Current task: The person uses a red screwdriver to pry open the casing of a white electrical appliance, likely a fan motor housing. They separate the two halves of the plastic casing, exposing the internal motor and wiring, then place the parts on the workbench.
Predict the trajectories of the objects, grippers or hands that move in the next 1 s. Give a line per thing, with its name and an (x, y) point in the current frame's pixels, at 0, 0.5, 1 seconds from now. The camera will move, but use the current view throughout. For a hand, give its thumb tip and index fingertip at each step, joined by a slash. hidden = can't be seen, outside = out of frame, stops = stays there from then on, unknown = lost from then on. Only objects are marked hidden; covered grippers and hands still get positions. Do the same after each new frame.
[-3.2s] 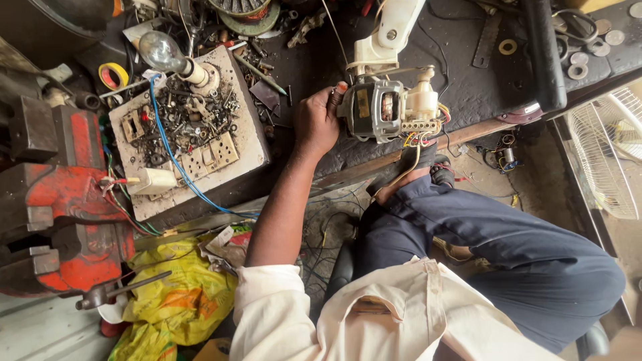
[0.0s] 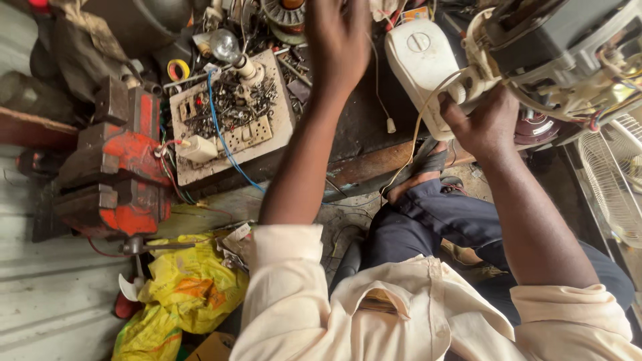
right hand: (443, 102)/(479, 67) (435, 102)/(463, 90) (441, 103)/(452, 73)

